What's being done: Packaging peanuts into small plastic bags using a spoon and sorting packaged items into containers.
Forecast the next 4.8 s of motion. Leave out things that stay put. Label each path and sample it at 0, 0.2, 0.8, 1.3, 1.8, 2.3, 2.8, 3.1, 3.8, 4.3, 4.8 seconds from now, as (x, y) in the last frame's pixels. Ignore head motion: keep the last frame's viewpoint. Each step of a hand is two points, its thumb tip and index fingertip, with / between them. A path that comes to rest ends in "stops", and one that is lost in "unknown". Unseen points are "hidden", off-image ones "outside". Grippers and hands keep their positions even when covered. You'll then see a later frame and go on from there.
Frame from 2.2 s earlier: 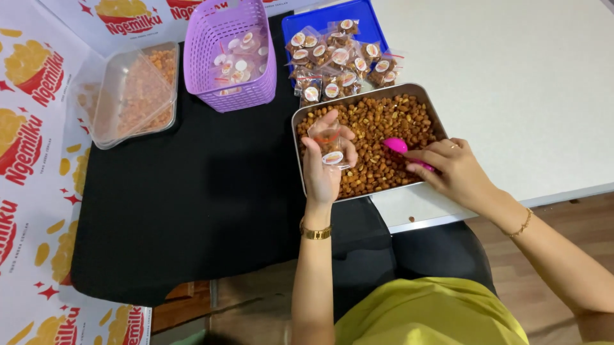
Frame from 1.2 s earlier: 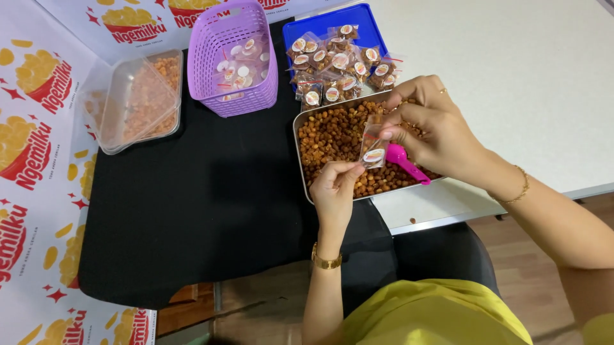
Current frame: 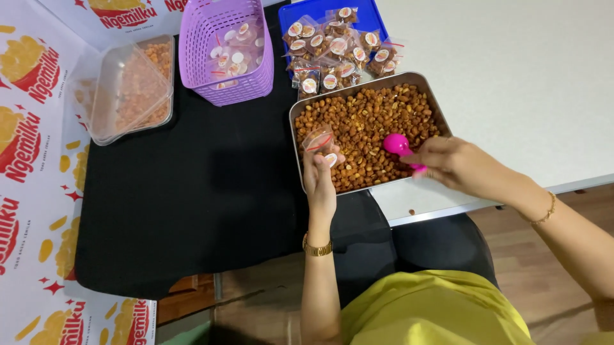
pink plastic spoon: (405, 152) (416, 124) (400, 106) (395, 108) (366, 140) (396, 144) (411, 131) (395, 135) (399, 115) (385, 129) (384, 128)
small clear zip bag with label: (322, 149) (325, 151) (333, 145) (343, 149) (342, 151) (319, 155) (336, 156) (334, 156) (348, 153) stops
left hand: (318, 159)/(331, 145) (307, 161)/(330, 140) (329, 157)/(333, 132) (345, 161)/(342, 140) (346, 160)/(338, 139) (303, 163)/(320, 144) (318, 164)/(331, 137) (319, 161)/(329, 136) (352, 163)/(346, 140) (352, 161)/(342, 140) (353, 162)/(341, 137)
right hand: (418, 176)/(403, 159) (424, 120)/(419, 119) (426, 92)/(416, 97) (425, 79)/(406, 88) (384, 139)/(374, 132) (410, 161)/(400, 153) (427, 122)/(420, 122) (413, 121)/(404, 125) (425, 94)/(407, 100) (407, 120)/(398, 115) (407, 122)/(396, 118)

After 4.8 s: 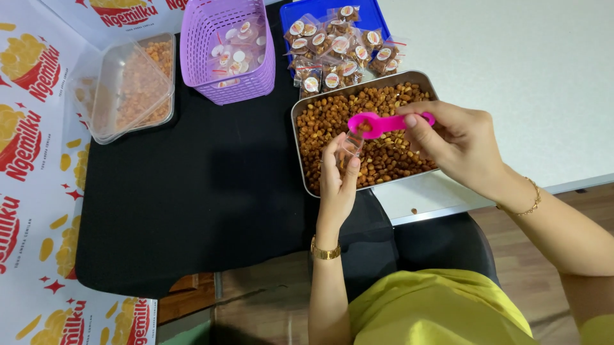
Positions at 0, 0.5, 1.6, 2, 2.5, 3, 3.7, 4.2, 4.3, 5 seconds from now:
pink plastic spoon: (388, 124) (381, 125) (418, 148) stops
small clear zip bag with label: (350, 149) (349, 146) (341, 157) (353, 154) (370, 158) (383, 176) (393, 180) (397, 192) (401, 192) (406, 197)
left hand: (355, 159)/(343, 134) (354, 160)/(342, 135) (345, 154)/(353, 148) (355, 154)/(356, 137) (390, 162)/(380, 147) (375, 171)/(377, 164) (394, 184)/(389, 178) (397, 186)/(395, 186) (400, 187)/(397, 189) (404, 188)/(405, 196)
right hand: (409, 118)/(398, 115) (403, 134)/(393, 119) (431, 170)/(426, 158) (431, 159)/(433, 145) (381, 155)/(382, 154) (392, 167)/(391, 164) (395, 181)/(396, 177) (402, 187)/(403, 184) (400, 190)/(400, 188) (410, 195)/(412, 193)

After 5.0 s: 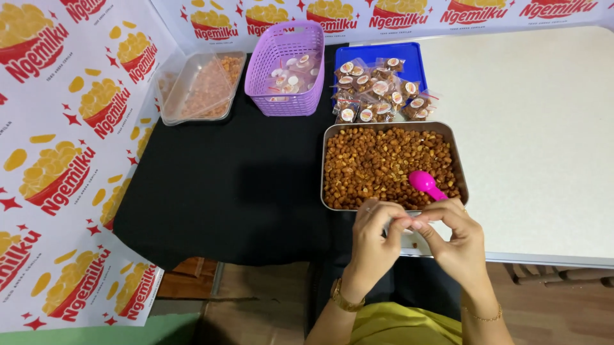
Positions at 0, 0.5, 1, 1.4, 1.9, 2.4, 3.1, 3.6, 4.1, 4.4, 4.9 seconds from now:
small clear zip bag with label: (408, 225) (409, 212) (414, 204) (403, 215) (385, 221) (429, 80) (406, 67) stops
small clear zip bag with label: hidden hidden hidden hidden hidden hidden hidden hidden hidden (338, 94) (376, 250)
left hand: (406, 214)/(406, 222) (411, 224)/(406, 206) (402, 225)/(398, 207) (391, 232)/(388, 218) (374, 245)/(370, 229) (359, 248)/(363, 246) (285, 81)/(286, 88) (293, 77)/(287, 77) (290, 65)/(290, 64) (343, 90)/(345, 92) (364, 243)/(380, 240)
right hand: (412, 224)/(414, 223) (425, 210)/(426, 205) (407, 218)/(405, 206) (395, 227)/(392, 207) (383, 230)/(379, 214) (424, 83)/(435, 75) (423, 84)/(423, 77) unknown

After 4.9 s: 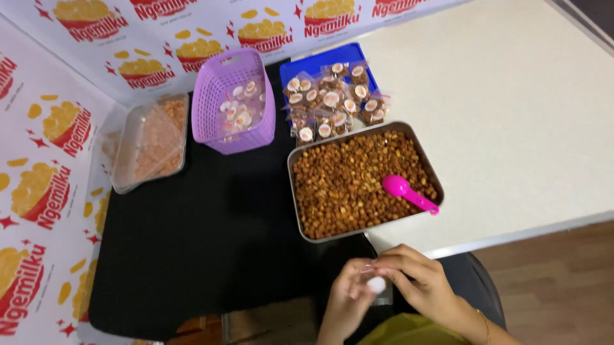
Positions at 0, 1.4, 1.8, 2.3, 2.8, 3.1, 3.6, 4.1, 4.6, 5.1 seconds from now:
pink plastic spoon: (409, 194) (409, 194) (409, 194) (402, 191) (356, 161) (348, 159) (363, 141) (348, 150) (342, 155) (343, 156)
small clear zip bag with label: (377, 285) (369, 295) (363, 285) (341, 271) (335, 268) (318, 241) (327, 177) (329, 181) (325, 178) (320, 180)
left hand: (362, 280)/(379, 266) (370, 297)/(378, 266) (368, 288)/(370, 276) (345, 276)/(344, 257) (340, 275)/(333, 250) (333, 247)/(310, 222) (341, 182)/(316, 162) (342, 182)/(319, 164) (339, 180)/(317, 163) (335, 179)/(312, 162)
right hand: (383, 271)/(373, 265) (375, 312)/(367, 301) (397, 273)/(393, 258) (415, 207)/(405, 194) (364, 154)/(359, 155) (356, 149)/(351, 155) (379, 121)/(368, 127) (351, 134)/(347, 140) (347, 149)/(341, 149) (350, 151)/(341, 148)

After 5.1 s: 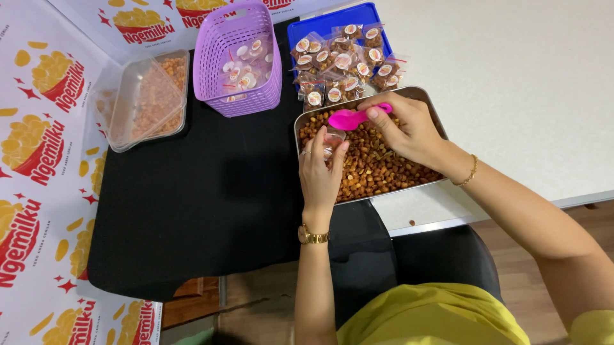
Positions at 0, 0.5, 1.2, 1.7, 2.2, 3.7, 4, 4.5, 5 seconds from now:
pink plastic spoon: (359, 117) (358, 118) (342, 137) (358, 115) (347, 107) (348, 118) (344, 124) (348, 122) (358, 103)
small clear zip bag with label: (331, 145) (304, 145) (304, 142) (317, 141) (323, 141) (289, 148) (298, 143) (303, 144) (322, 146)
left hand: (347, 144)/(324, 126) (317, 144)/(295, 129) (307, 145)/(290, 126) (326, 146)/(312, 128) (333, 146)/(316, 126) (287, 157)/(278, 137) (299, 150)/(284, 133) (312, 149)/(293, 129) (336, 152)/(314, 128)
right hand: (368, 111)/(357, 108) (365, 104)/(359, 110) (349, 121)/(343, 129) (375, 91)/(365, 101) (361, 88)/(354, 96) (357, 107)/(352, 113) (352, 114)/(344, 118) (362, 105)/(351, 115) (372, 76)/(362, 95)

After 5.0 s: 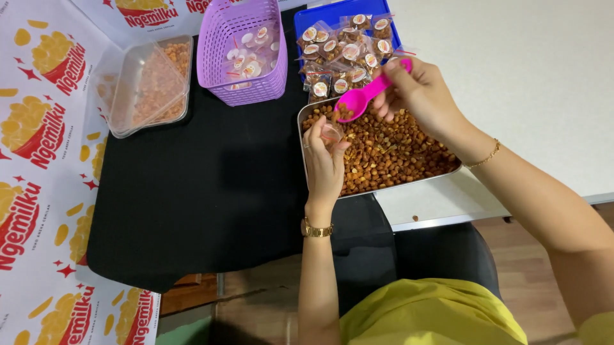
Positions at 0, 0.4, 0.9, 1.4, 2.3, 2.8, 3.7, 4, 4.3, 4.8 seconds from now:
pink plastic spoon: (370, 92) (359, 107) (352, 118) (390, 136) (378, 135) (353, 151) (377, 117) (372, 116) (369, 120) (369, 120)
small clear zip bag with label: (330, 136) (330, 137) (329, 137) (314, 153) (312, 151) (312, 153) (320, 154) (327, 148) stops
left hand: (344, 142)/(322, 118) (345, 142)/(322, 117) (343, 143)/(319, 118) (282, 145)/(311, 119) (274, 156)/(315, 125) (278, 156)/(316, 129) (289, 157)/(327, 130) (313, 153)/(336, 133) stops
right hand: (386, 65)/(374, 84) (371, 95)/(361, 98) (363, 117)/(352, 112) (398, 141)/(388, 134) (387, 130)/(378, 132) (360, 138)/(353, 147) (396, 96)/(380, 107) (392, 94)/(374, 104) (383, 105)/(370, 112) (386, 107)/(371, 111)

